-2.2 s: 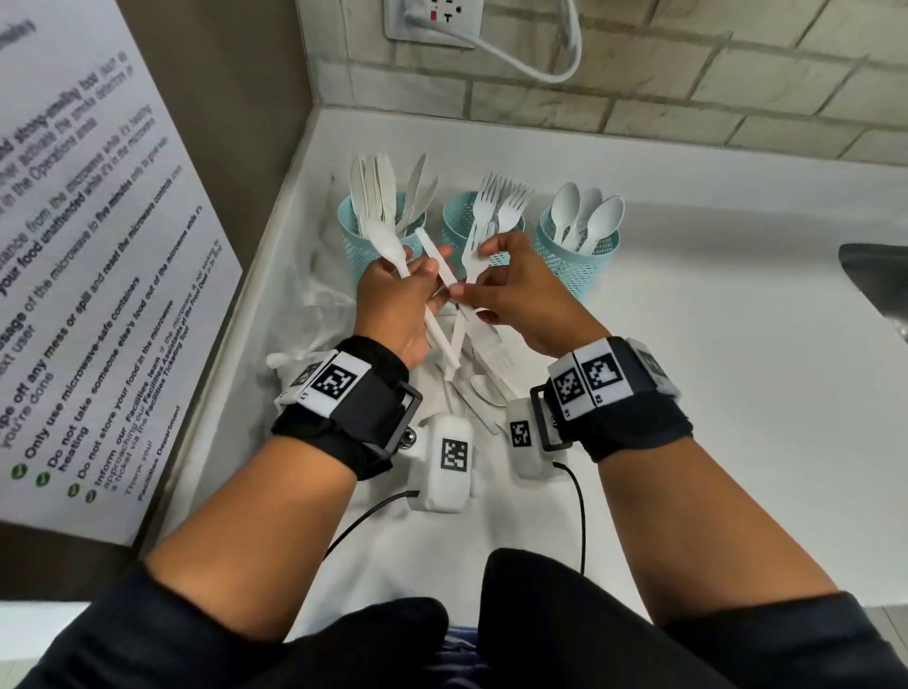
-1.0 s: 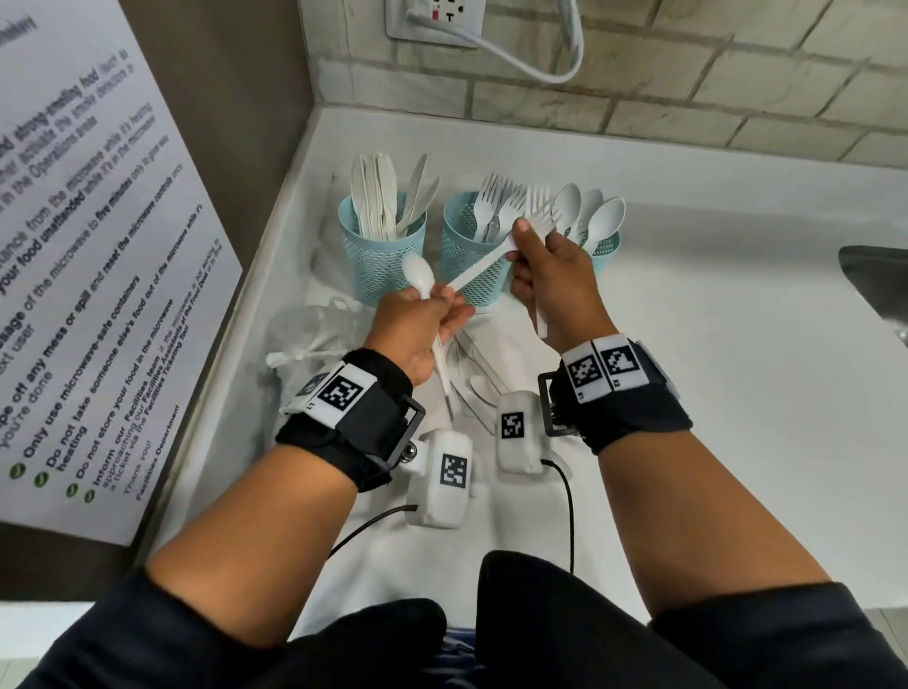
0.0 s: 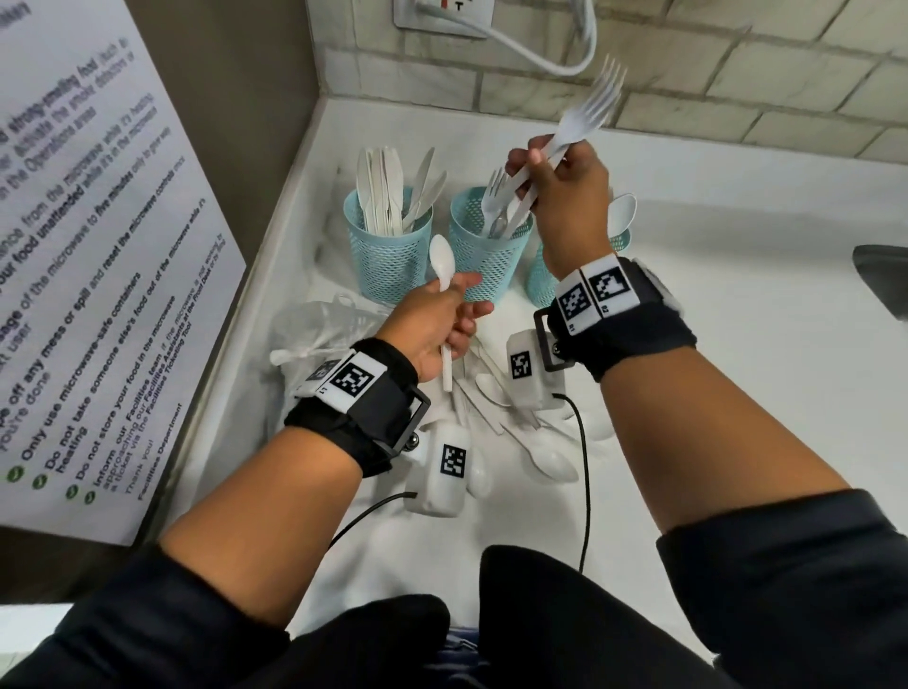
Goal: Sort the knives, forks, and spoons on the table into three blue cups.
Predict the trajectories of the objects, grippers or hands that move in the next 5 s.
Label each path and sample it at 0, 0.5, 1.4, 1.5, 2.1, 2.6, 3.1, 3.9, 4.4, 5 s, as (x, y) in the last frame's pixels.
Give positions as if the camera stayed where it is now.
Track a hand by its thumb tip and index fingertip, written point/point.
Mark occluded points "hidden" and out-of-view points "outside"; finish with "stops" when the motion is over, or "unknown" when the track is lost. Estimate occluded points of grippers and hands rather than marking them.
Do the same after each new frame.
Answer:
white plastic spoon: (445, 301) (450, 300) (550, 222) (618, 172) hidden hidden hidden hidden hidden hidden
white plastic fork: (560, 142) (503, 193) hidden hidden hidden hidden hidden hidden hidden hidden
bunch of white plastic cutlery: (475, 412) (475, 412) (475, 412) (475, 412) (475, 412) (467, 413) (466, 414) (472, 421) (472, 418) (463, 396)
left hand: (460, 275)/(479, 277) (452, 267)/(479, 289) (487, 284)/(497, 286) (478, 294)/(487, 297) (465, 340)/(440, 319) (475, 365)/(435, 359) (480, 383)/(455, 395) (485, 368)/(450, 372) (472, 374)/(453, 382) (477, 379)/(447, 383)
right hand: (531, 162)/(531, 154) (485, 195)/(504, 173) (605, 141)/(598, 155) (687, 91)/(672, 107) (621, 176)/(636, 158) (453, 316)/(433, 303) (452, 321)/(460, 310) (499, 361)/(528, 352) (481, 358)/(489, 333) (480, 358)/(485, 334)

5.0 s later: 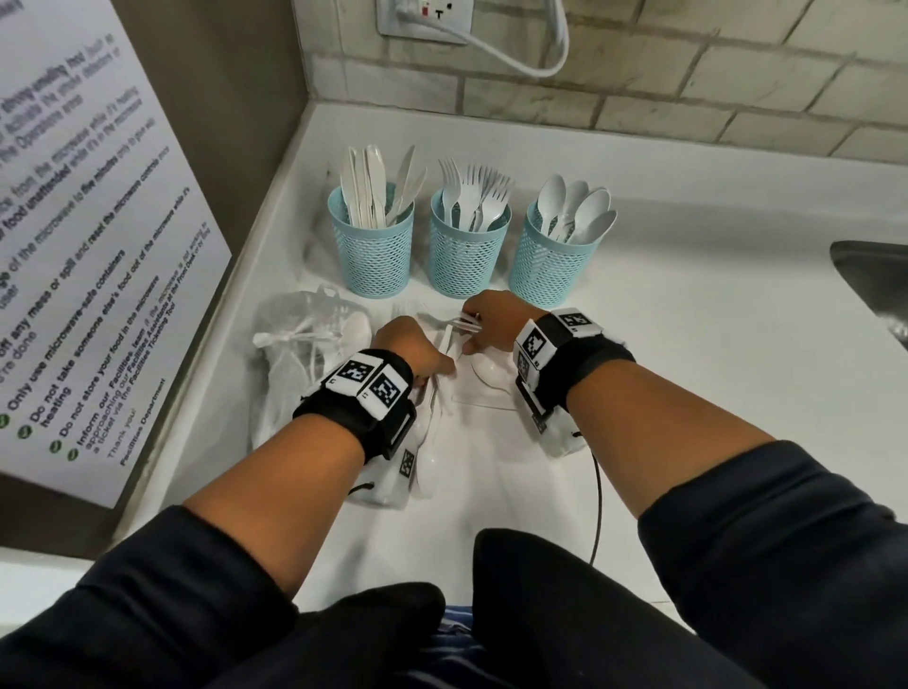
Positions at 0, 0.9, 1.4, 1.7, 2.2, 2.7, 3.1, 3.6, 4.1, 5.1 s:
bunch of white plastic cutlery: (438, 376) (433, 332) (426, 305) (428, 304) (429, 318) (429, 320) (430, 319) (424, 317) (401, 313) (347, 299)
white plastic knife: hidden (488, 280) (467, 264) (464, 263) (478, 255) (493, 197) (512, 193) (507, 165) (504, 89) (415, 74)
white plastic knife: hidden hidden hidden hidden hidden hidden (465, 262) (460, 243) (454, 160) (387, 132)
white plastic forks: hidden hidden hidden hidden hidden hidden hidden hidden (415, 283) (351, 263)
left hand: (458, 366)/(428, 369) (440, 303)/(448, 292) (444, 293)/(453, 284) (444, 284)/(455, 279) (441, 292)/(452, 287) (453, 304)/(458, 297) (454, 309)/(461, 301) (444, 304)/(450, 296) (418, 313)/(425, 314) (359, 296)/(368, 287)
right hand: (462, 348)/(468, 325) (463, 272)/(460, 287) (438, 272)/(426, 285) (436, 264)/(429, 275) (467, 233)/(447, 259) (458, 223)/(465, 233) (484, 223)/(488, 230) (479, 189)/(491, 211) (476, 99)/(473, 99) (379, 99)/(376, 91)

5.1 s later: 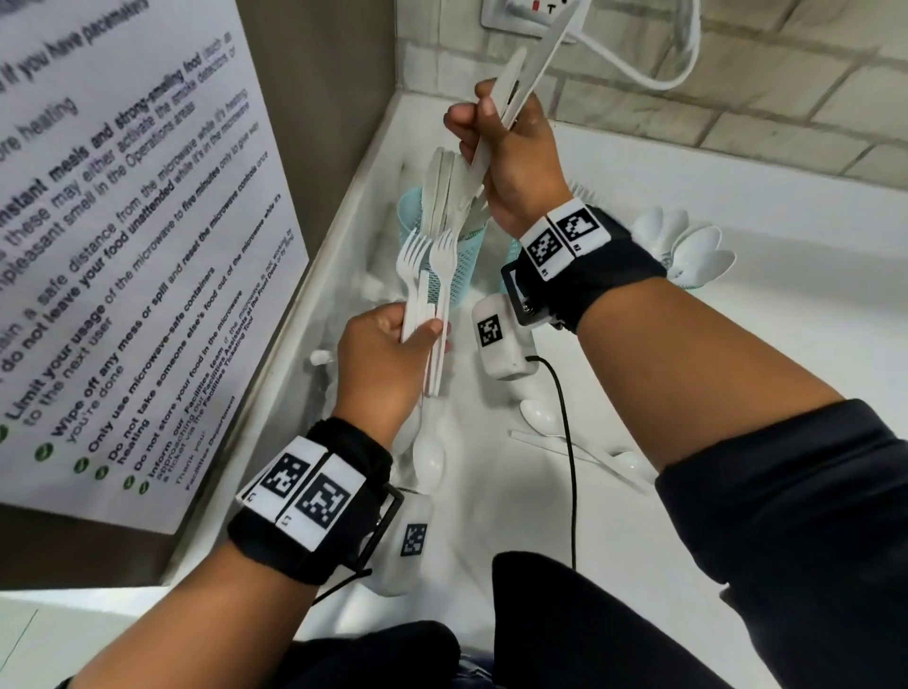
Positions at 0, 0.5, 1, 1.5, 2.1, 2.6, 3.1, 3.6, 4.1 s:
bunch of white plastic cutlery: (430, 334) (437, 296) (460, 291) (495, 312) (507, 333) (503, 343) (506, 359) (495, 364) (494, 344)
white plastic knife: (528, 82) (473, 158) hidden hidden hidden hidden hidden hidden hidden
white plastic forks: (430, 284) (429, 247) (455, 229) (508, 252) (534, 278) (537, 281) (548, 279) (653, 186) (561, 231)
left hand: (433, 319)/(445, 312) (440, 284)/(446, 271) (468, 271)/(478, 260) (513, 278)/(524, 268) (532, 301)/(549, 296) (534, 309)/(540, 313) (551, 324)/(553, 329) (532, 311)/(537, 316) (505, 275)/(521, 273)
right hand: (482, 106)/(482, 97) (445, 174)/(443, 166) (494, 123)/(495, 119) (532, 190)/(526, 195) (562, 194)/(568, 205) (572, 213)/(572, 216) (561, 240)/(553, 232) (734, 152)/(720, 139) (570, 221)/(561, 209)

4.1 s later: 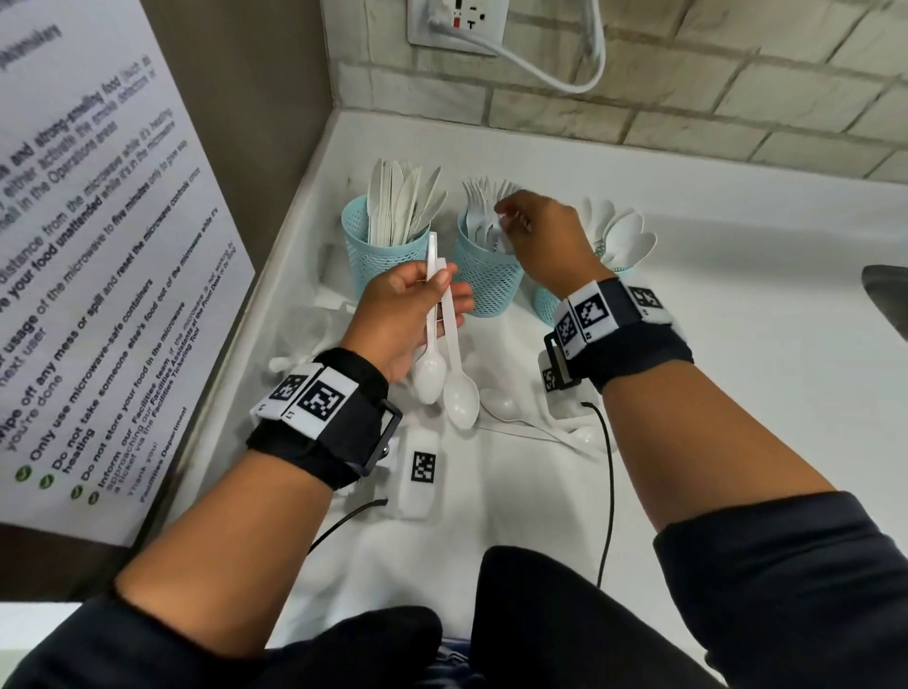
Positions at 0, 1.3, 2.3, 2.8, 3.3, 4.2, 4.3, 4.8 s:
bunch of white plastic cutlery: (444, 337) (434, 293) (437, 282) (468, 269) (508, 266) (677, 182) (684, 182) (602, 236)
left hand: (447, 271)/(462, 267) (387, 283)/(359, 255) (380, 247)/(387, 246) (398, 252)/(408, 248) (458, 264)/(468, 263) (495, 298)/(501, 307) (493, 307)/(497, 311) (488, 342)/(477, 334)
right hand: (505, 217)/(497, 208) (460, 302)/(444, 267) (471, 265)/(475, 258) (515, 238)/(513, 227) (576, 204)/(574, 219) (649, 166)/(649, 183) (667, 163)/(666, 186) (599, 247)/(623, 217)

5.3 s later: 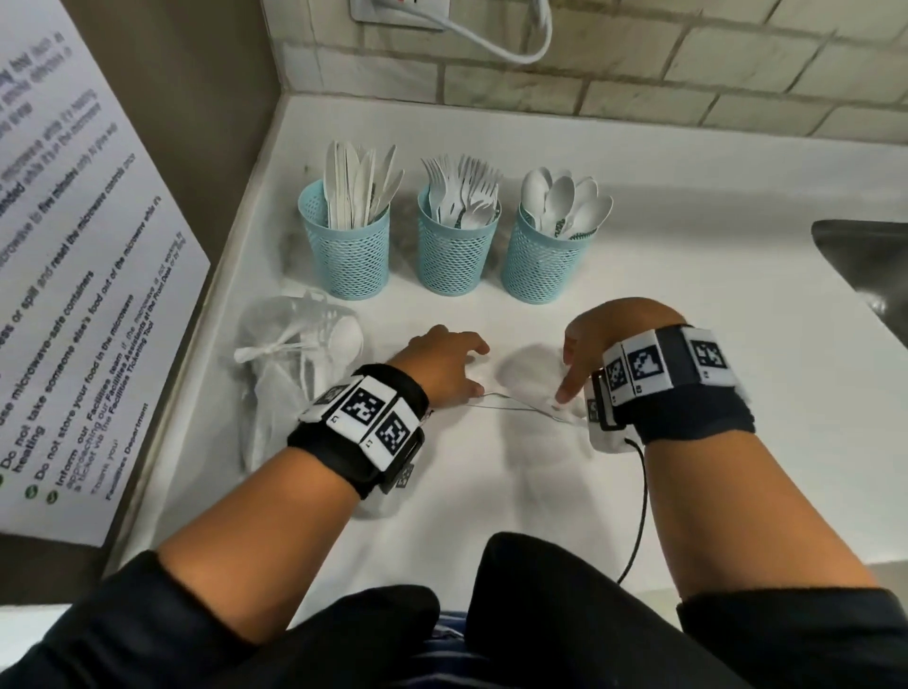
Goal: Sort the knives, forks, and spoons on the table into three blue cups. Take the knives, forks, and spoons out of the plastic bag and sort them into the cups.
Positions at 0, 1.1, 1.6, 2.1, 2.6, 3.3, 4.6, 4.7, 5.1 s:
white plastic spoon: (514, 396) (435, 307) (454, 325) (491, 274) (640, 157) (559, 198) hidden hidden hidden
white plastic spoon: (539, 409) (458, 344) (455, 316) (498, 267) (645, 152) (565, 197) hidden hidden hidden
clear plastic bag of cutlery: (294, 369) (294, 369) (294, 369) (294, 369) (294, 369) (310, 371) (441, 362) (442, 362) (431, 362)
left hand: (484, 389)/(484, 348) (419, 282)/(428, 287) (445, 297)/(453, 303) (478, 299)/(485, 313) (395, 293)/(378, 283) (324, 358)/(279, 323) (478, 321)/(469, 249) (479, 325)/(466, 251) (461, 323)/(442, 288)
right hand: (547, 409)/(578, 375) (480, 302)/(488, 306) (480, 244)/(476, 267) (491, 241)/(494, 241) (706, 88)/(693, 110) (570, 189)/(574, 179) (457, 326)/(437, 308) (451, 309)/(441, 292) (466, 207)/(464, 207)

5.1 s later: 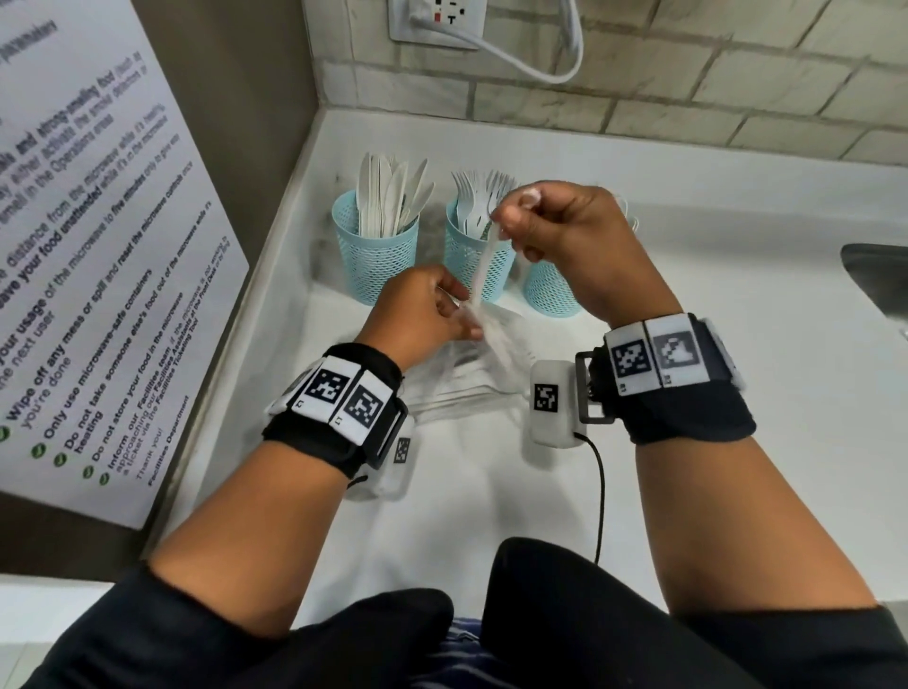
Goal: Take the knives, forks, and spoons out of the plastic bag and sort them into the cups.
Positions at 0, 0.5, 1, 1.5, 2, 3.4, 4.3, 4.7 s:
clear plastic bag of cutlery: (471, 367) (462, 361) (457, 345) (457, 323) (463, 307) (447, 331) (450, 350) (452, 342)
left hand: (485, 333)/(468, 298) (466, 323)/(456, 282) (463, 288)/(446, 246) (451, 241)/(437, 211) (406, 175)/(427, 157) (368, 256)/(377, 238) (431, 296)/(378, 277) (392, 290)/(377, 302)
right hand: (497, 221)/(496, 221) (483, 321)/(493, 315) (503, 295)/(506, 293) (494, 253)/(501, 263) (521, 179)/(517, 207) (539, 264)/(543, 260) (495, 289)/(516, 293) (519, 291)/(528, 278)

